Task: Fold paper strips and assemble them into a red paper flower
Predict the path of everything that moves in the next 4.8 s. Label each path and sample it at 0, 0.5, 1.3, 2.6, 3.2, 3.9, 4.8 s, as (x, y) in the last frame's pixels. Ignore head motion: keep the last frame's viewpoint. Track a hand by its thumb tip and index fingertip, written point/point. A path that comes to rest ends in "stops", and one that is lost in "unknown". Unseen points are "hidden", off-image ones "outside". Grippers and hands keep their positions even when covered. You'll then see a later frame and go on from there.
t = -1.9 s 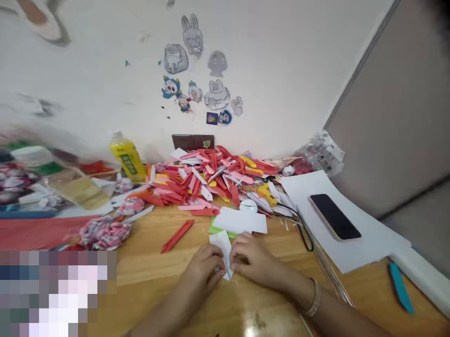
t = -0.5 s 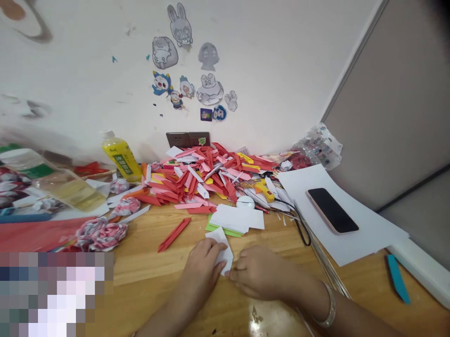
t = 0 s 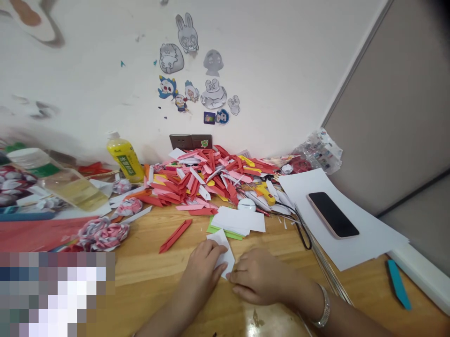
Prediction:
white paper folded with pointed ends: (224, 251) (225, 252) (227, 260) (225, 254) stops
left hand: (221, 262)/(228, 254) (212, 258)/(226, 245) (208, 285)/(226, 279) (218, 269)/(220, 274) (223, 273)/(222, 279) (222, 268)/(223, 273) (222, 266)/(225, 264)
right hand: (234, 288)/(237, 285) (241, 275)/(244, 278) (240, 252)/(234, 244) (232, 270)/(233, 269) (231, 274)/(231, 273) (228, 268)/(229, 267) (236, 297)/(237, 296)

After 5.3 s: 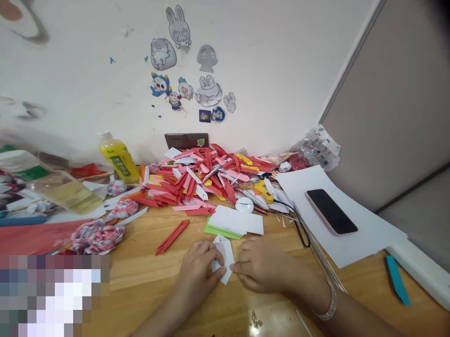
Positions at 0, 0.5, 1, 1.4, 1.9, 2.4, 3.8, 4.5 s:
left hand: (220, 267)/(222, 267) (215, 269)/(220, 269) (209, 262)/(215, 265) (206, 263)/(220, 255) (210, 262)/(216, 261) (209, 260)/(211, 271) (207, 251)/(205, 260) (204, 254)/(203, 262)
right hand: (239, 270)/(241, 272) (235, 293)/(229, 291) (237, 288)/(228, 289) (242, 284)/(239, 280) (236, 258)/(243, 262) (235, 258)/(238, 263) (222, 265)/(217, 260) (239, 263)/(236, 266)

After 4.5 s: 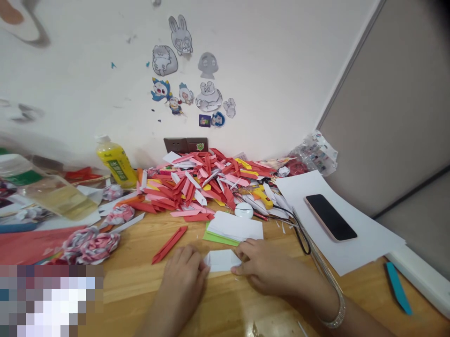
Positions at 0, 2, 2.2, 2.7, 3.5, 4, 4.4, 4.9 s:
white paper folded with pointed ends: (222, 260) (219, 261) (219, 260) (220, 263) (221, 273) stops
right hand: (239, 272)/(235, 275) (243, 270)/(239, 277) (245, 268)/(240, 277) (239, 259)/(236, 257) (236, 266)/(235, 269) (233, 265)/(227, 266) (232, 260)/(227, 262) (232, 258)/(227, 261)

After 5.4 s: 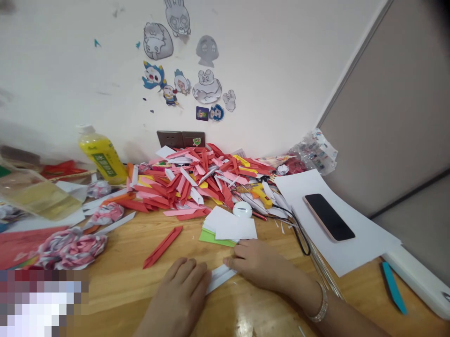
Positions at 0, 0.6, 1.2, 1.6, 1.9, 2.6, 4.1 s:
left hand: (207, 284)/(215, 280) (210, 292)/(217, 280) (215, 294)/(220, 285) (211, 291)/(219, 286) (212, 291)/(219, 285) (205, 296)/(218, 282) (206, 291)/(216, 284)
right hand: (232, 264)/(227, 262) (234, 272)/(217, 265) (234, 273)/(216, 266) (234, 276)/(216, 266) (234, 277)/(216, 266) (234, 275)/(221, 272) (229, 276)/(228, 271)

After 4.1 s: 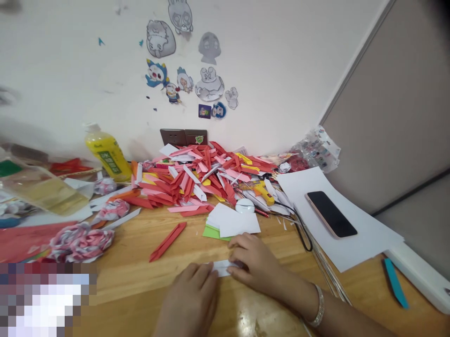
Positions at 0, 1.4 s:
left hand: (210, 284)/(220, 277) (223, 270)/(218, 261)
right hand: (232, 270)/(231, 265) (228, 273)/(218, 269)

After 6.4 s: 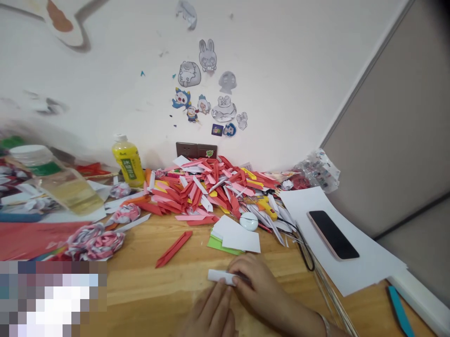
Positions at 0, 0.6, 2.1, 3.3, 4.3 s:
left hand: (232, 322)/(232, 316) (231, 309)/(230, 288) (232, 317)/(229, 288) stops
right hand: (234, 278)/(229, 280) (234, 276)/(222, 275) (233, 275)/(223, 276) (238, 272)/(237, 274) (247, 285)/(258, 277)

